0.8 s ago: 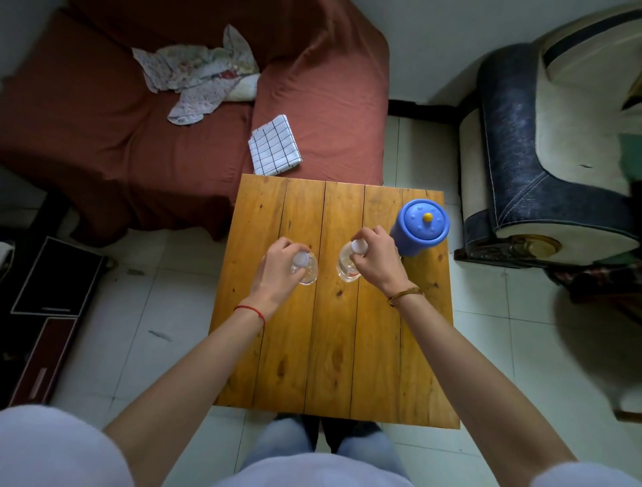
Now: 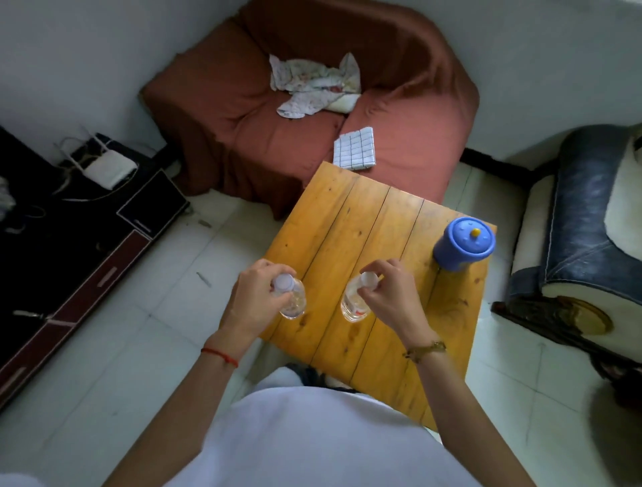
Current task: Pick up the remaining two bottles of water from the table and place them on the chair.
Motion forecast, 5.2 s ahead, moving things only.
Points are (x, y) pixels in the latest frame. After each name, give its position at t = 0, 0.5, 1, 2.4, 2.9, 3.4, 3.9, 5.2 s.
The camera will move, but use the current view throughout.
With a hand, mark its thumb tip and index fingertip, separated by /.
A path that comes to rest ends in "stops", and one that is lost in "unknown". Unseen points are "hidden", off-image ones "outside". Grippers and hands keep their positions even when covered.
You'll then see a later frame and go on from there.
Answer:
clear water bottle with pale cap: (290, 295) (213, 364) outside outside hidden hidden outside outside
clear water bottle with white cap: (358, 297) (280, 321) (99, 433) outside outside outside outside outside
left hand: (289, 294)/(294, 272) (215, 362)/(201, 338) outside outside unknown
right hand: (361, 285)/(361, 270) (278, 313)/(269, 298) (98, 422)/(77, 413) outside outside outside outside outside

